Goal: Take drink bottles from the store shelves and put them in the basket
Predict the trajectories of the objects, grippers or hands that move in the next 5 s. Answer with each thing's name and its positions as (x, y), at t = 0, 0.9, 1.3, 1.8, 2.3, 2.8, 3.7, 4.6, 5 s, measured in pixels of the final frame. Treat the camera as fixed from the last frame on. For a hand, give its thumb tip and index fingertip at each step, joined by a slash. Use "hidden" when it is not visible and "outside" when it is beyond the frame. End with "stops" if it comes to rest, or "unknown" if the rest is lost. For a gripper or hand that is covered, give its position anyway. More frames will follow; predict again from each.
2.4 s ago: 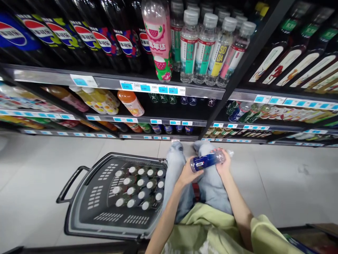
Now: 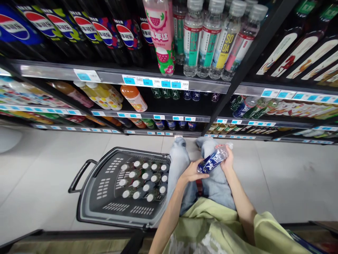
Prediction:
clear drink bottle with blue label: (214, 160) (210, 162) (212, 160) (212, 159) (212, 161) (208, 162) (185, 168) (171, 190) (136, 202)
right hand: (226, 145)/(223, 146) (222, 146)/(221, 148) (223, 146)/(222, 148) (228, 145)/(226, 147) (227, 147)/(225, 148) (209, 151)/(213, 151) (197, 173)/(194, 159) (195, 174)/(191, 162) (196, 166)/(194, 162)

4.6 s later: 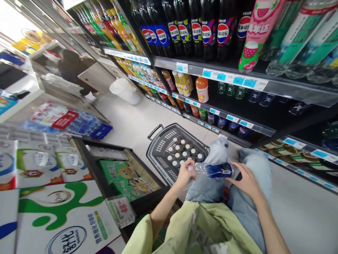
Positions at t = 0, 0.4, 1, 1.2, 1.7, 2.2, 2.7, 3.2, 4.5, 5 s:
clear drink bottle with blue label: (214, 171) (179, 160) (161, 153) (162, 152) (166, 154) (167, 153) (164, 152) stops
left hand: (196, 173)/(193, 168) (164, 163)/(162, 159) (159, 153)/(157, 151) (161, 154)/(161, 151) (164, 155)/(165, 152) (167, 154)/(166, 151) (174, 152)/(175, 152) (225, 158)/(222, 145) (226, 149)/(225, 148) (232, 151)/(230, 150)
right hand: (229, 176)/(230, 164) (233, 170)/(233, 165) (232, 168)/(230, 166) (230, 168)/(229, 166) (230, 165)/(228, 163) (227, 164)/(224, 162) (228, 167)/(225, 164) (228, 161)/(225, 159) (249, 123)/(254, 120) unknown

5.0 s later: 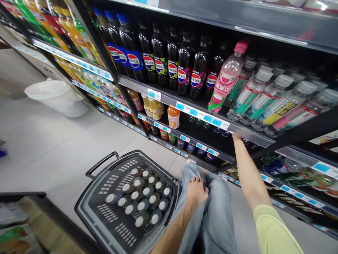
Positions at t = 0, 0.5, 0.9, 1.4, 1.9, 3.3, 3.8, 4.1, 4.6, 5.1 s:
clear drink bottle with blue label: (226, 133) (226, 134) (229, 153) (214, 177) (216, 180) (218, 183) (215, 181) stops
left hand: (205, 186)/(203, 184) (204, 185)/(202, 183) (203, 185)/(201, 175) (202, 185)/(201, 169) (205, 192)/(202, 181) (207, 200)/(201, 186) (206, 198)/(203, 182) (205, 198)/(203, 182) (204, 195)/(203, 182) (204, 194)/(205, 180)

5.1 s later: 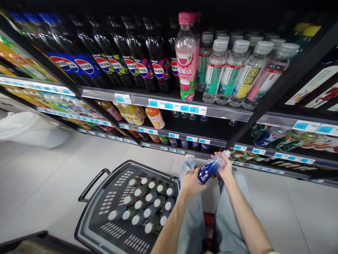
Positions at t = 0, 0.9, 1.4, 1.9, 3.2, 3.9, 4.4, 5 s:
clear drink bottle with blue label: (212, 167) (209, 166) (213, 164) (210, 165) (212, 163) (213, 163) (217, 172) (217, 175)
left hand: (203, 184)/(201, 171) (202, 182)/(200, 168) (204, 180)/(202, 165) (202, 182)/(200, 167) (205, 179)/(201, 164) (203, 178)/(201, 165) (216, 195)/(209, 184) (221, 199)/(207, 184)

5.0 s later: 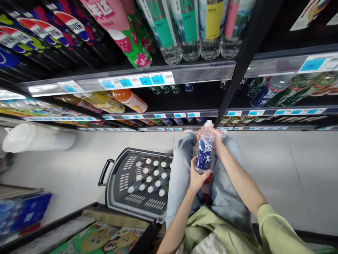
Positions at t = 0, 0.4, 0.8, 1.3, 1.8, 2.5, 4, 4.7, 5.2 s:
clear drink bottle with blue label: (205, 150) (203, 150) (205, 148) (208, 148) (202, 147) (205, 148) (191, 179) (125, 184) (131, 176)
right hand: (208, 125)/(203, 130) (203, 125)/(200, 129) (208, 125)/(203, 128) (209, 124)/(206, 128) (201, 127)/(200, 129) (200, 130)/(197, 131) (184, 179)/(178, 175) (179, 164)/(180, 161) (175, 159)/(178, 159)

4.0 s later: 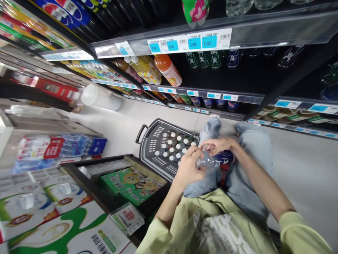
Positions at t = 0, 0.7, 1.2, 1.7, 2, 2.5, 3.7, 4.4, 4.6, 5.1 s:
clear drink bottle with blue label: (214, 159) (153, 145) (157, 141) (160, 142) (161, 141) (160, 139) stops
clear drink bottle with blue label: (233, 59) (233, 59) (233, 59) (233, 59) (233, 59) (233, 59) (233, 59) (233, 59) (233, 62) (231, 74)
left hand: (199, 167)/(203, 161) (147, 149)/(147, 146) (154, 144)/(154, 141) (158, 144)/(160, 141) (159, 145)/(160, 141) (178, 141)/(181, 140) (210, 133)/(211, 130) (209, 133)/(210, 131) (208, 132)/(209, 131) (208, 132)/(207, 126)
right hand: (208, 157)/(201, 152) (206, 142)/(205, 140) (202, 137)/(203, 138) (203, 133)/(203, 136) (203, 133)/(204, 135) (204, 133)/(205, 133) (212, 128)/(209, 127) unknown

